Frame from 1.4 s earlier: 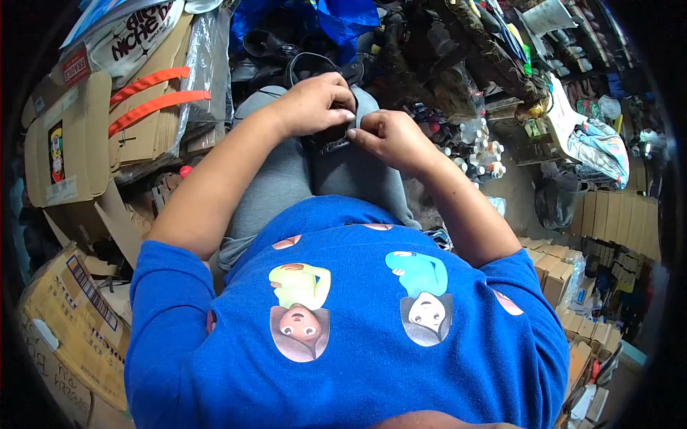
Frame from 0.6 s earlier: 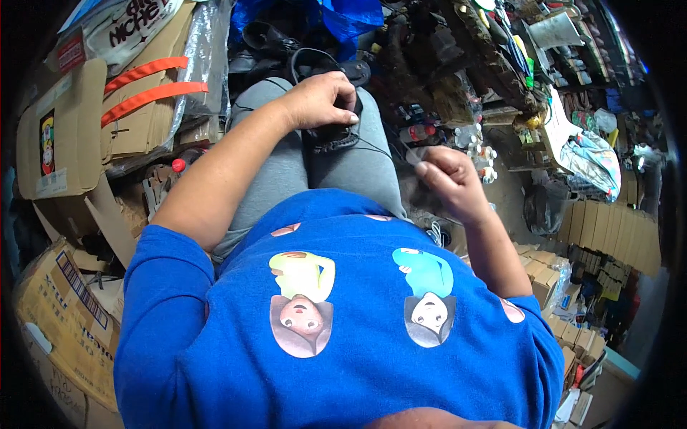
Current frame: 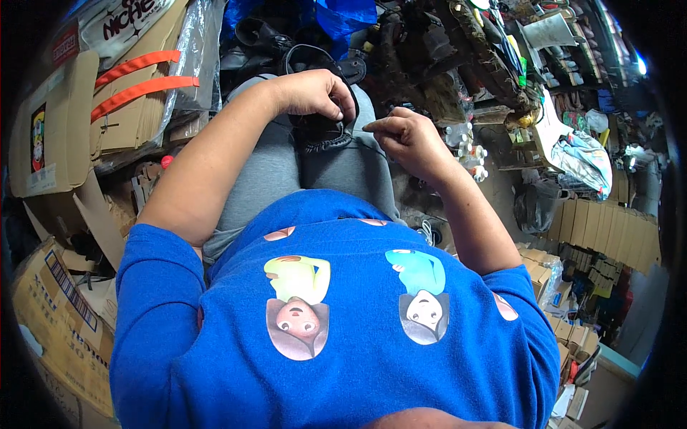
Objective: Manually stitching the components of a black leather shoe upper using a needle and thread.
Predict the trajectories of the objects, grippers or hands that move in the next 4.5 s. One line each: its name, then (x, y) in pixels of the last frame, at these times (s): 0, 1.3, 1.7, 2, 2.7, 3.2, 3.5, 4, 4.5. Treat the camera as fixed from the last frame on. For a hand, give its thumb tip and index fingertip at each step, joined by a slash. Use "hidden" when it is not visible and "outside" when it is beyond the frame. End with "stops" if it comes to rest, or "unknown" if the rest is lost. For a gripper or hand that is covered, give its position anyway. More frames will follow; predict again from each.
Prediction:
black leather shoe upper: (322, 110) (321, 109) (321, 108) (316, 105) (317, 104) (318, 101) stops
metal sewing needle: (357, 131) (347, 128) (330, 103) (309, 138) (326, 131) (332, 131) (329, 134) (341, 130) (357, 129)
black thread: (367, 146) (367, 147) (336, 120) (323, 131) (361, 148) (360, 148) (357, 146) (345, 138) (342, 131)
left hand: (338, 121)/(349, 120) (330, 130)/(346, 122) (309, 100)/(328, 90) (289, 138)/(305, 129) (302, 133)/(311, 129) (314, 131)/(319, 128) (309, 143)/(314, 135) (325, 140)/(322, 129) (311, 131)/(312, 128)
right hand: (380, 140)/(369, 130) (368, 135)/(355, 130) (356, 140)/(347, 130) (369, 151)/(346, 137) (364, 134)/(349, 129) (361, 138)/(345, 131) (359, 142)/(348, 129) (347, 135)/(344, 129) (363, 135)/(367, 130)

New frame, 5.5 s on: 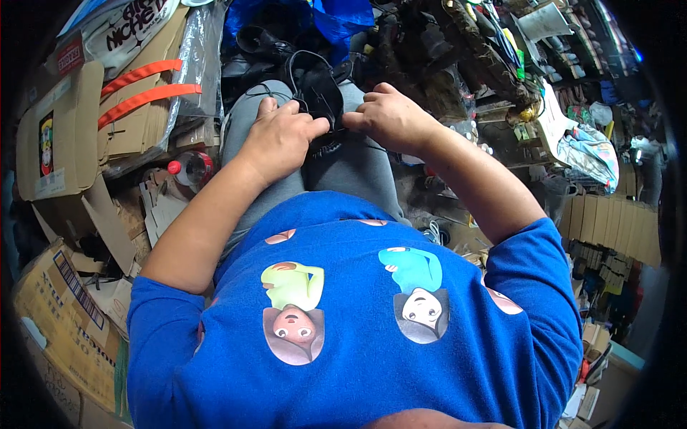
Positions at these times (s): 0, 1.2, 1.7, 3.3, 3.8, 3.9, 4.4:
metal sewing needle: hidden (460, 158) (347, 122) hidden hidden hidden hidden
black thread: (354, 143) (353, 129) (357, 128) (336, 133) (353, 126) (283, 115) (275, 133)
left hand: (303, 137)/(315, 133) (21, 178)/(23, 167) (330, 125)/(332, 113) (313, 132)/(315, 120) (248, 64)/(255, 97) (220, 69)/(217, 100) (242, 61)/(238, 58)
right hand: (362, 127)/(358, 126) (467, 163)/(464, 157) (363, 120)/(355, 115) (354, 132)/(352, 131) (401, 141)/(407, 143) (406, 148)/(421, 155) (403, 92)/(404, 62)

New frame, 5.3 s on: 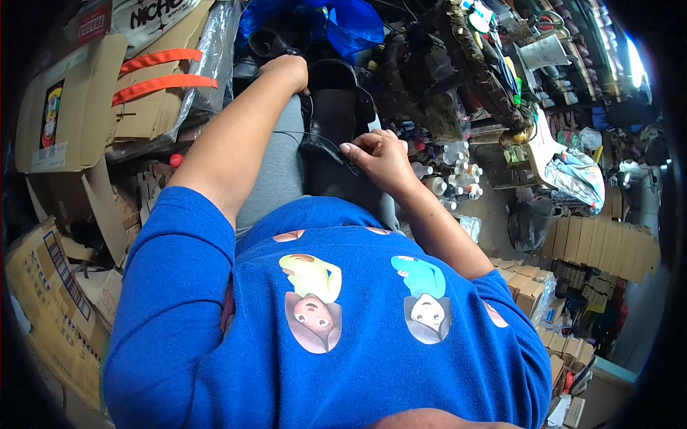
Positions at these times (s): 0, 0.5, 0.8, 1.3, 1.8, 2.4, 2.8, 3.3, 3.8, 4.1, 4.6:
metal sewing needle: hidden hidden hidden (355, 145) (388, 142) (358, 144) (353, 142) (359, 140) (359, 141) (351, 138) (324, 135)
black thread: (288, 134) (276, 98) (267, 96) (277, 93) (367, 141) (359, 146) (360, 147) (365, 149) (365, 148) (361, 151) (336, 130)
left hand: (303, 93)/(295, 78) (343, 152)/(334, 141) (335, 163)/(328, 150) (351, 130)/(352, 121) (346, 128)/(344, 121) (340, 130)/(352, 128) (339, 130)/(352, 128) (343, 137)/(360, 129) (340, 135)/(357, 126) (345, 131)/(358, 125) (304, 134)/(314, 130)
right hand: (344, 148)/(352, 151) (352, 134)/(361, 136) (343, 139)/(352, 134) (358, 154)/(369, 158) (397, 156)/(408, 167) (377, 148)/(369, 140) (372, 149)/(364, 140) (375, 145)/(366, 138) (375, 149)/(368, 138) (364, 149)/(356, 136) (375, 155)/(360, 141)

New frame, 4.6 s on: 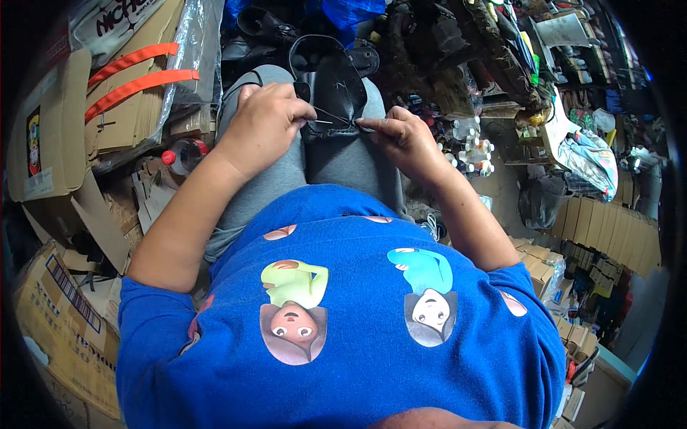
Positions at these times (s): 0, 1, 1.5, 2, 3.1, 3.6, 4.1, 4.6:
metal sewing needle: (320, 121) (340, 120) (340, 120) (339, 121) (337, 123) (347, 119) (362, 123) (365, 126)
black thread: (334, 115) (363, 132) (364, 134) (366, 134) (358, 133) (349, 126) (347, 123) (368, 127)
left hand: (298, 121)/(309, 116) (316, 122)/(327, 115) (312, 124)/(326, 119) (314, 122)/(326, 116) (316, 125)/(323, 116) (326, 127)/(324, 115) (317, 126)/(316, 120) (330, 122)/(334, 122)
right hand: (379, 138)/(361, 125) (378, 131)/(361, 121) (381, 134)/(360, 122) (374, 135)/(359, 122) (361, 133)/(352, 121) (356, 127)/(351, 119) (368, 126)/(374, 125) (400, 122)/(405, 123)

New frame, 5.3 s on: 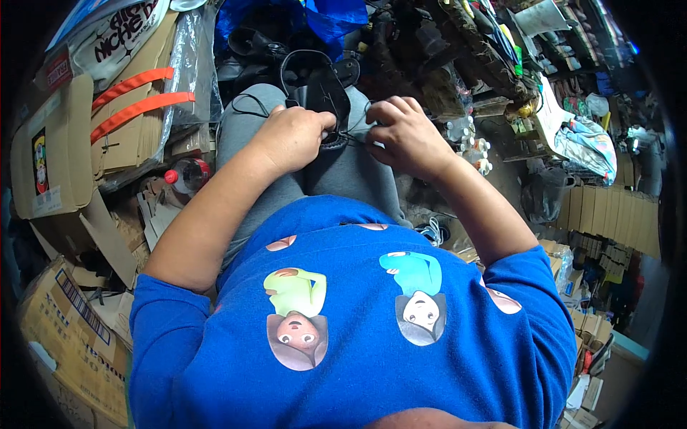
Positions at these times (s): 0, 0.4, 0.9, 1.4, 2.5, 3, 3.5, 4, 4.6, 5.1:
black leather shoe upper: (322, 97) (321, 96) (302, 105) (310, 96) (312, 103) stops
metal sewing needle: (357, 138) hidden hidden hidden (443, 129) (349, 122) (343, 125) (336, 129) hidden hidden
black thread: (357, 133) (343, 141) (354, 122) (351, 156) (361, 127) (358, 127) (358, 134) (352, 138) (352, 131) (352, 124)
left hand: (320, 135)/(322, 132) (312, 135)/(318, 133) (251, 156)/(259, 148) (289, 146)/(293, 139) (40, 197)/(40, 187) (321, 121)/(328, 102) (331, 126)/(329, 117) (317, 133)/(338, 125) (317, 133)/(333, 126) (284, 149)/(285, 125)
right hand: (376, 152)/(372, 142) (359, 130)/(355, 130) (421, 127)/(417, 123) (324, 113)/(340, 93) (458, 139)/(458, 131) (367, 125)/(361, 117) (359, 124)/(349, 119) (361, 139)/(346, 130) (356, 126)/(344, 128) (415, 107)/(403, 116)

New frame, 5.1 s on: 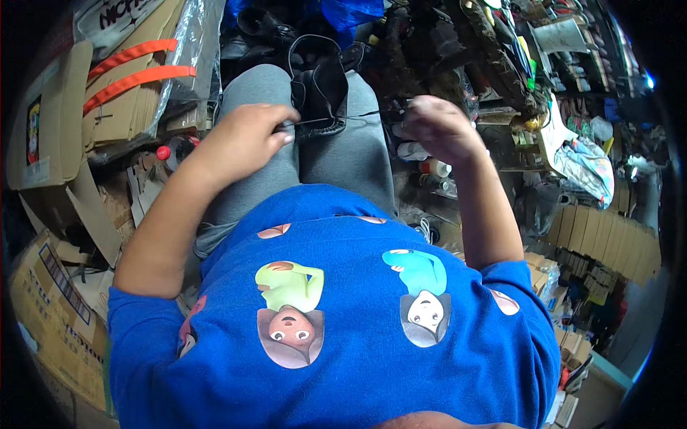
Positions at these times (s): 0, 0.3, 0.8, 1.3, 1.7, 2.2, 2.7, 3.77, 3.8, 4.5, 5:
metal sewing needle: hidden hidden hidden hidden hidden hidden hidden (383, 127) (382, 125) (352, 127) (348, 117)
black thread: (357, 116) (358, 115) (356, 120) (223, 129) (223, 129) (223, 129) (223, 129) (356, 121) stops
left hand: (283, 134)/(287, 109) (234, 53)/(252, 61) (211, 70)/(220, 74) (321, 145)/(319, 123) (307, 147)/(307, 132) (283, 69)/(276, 56) (297, 55)/(301, 40) (339, 113)/(336, 100) (337, 112)/(334, 100) (333, 110)/(343, 108) (332, 108)/(345, 106)
right hand: (425, 107)/(410, 114) (424, 123)/(416, 116) (433, 133)/(413, 143) (337, 101)/(346, 71) (332, 119)/(349, 123) (334, 120)/(351, 117) (330, 118)/(345, 111) (384, 147)/(399, 154) (388, 144)/(399, 150) (374, 131)/(363, 120) (374, 121)/(358, 112)

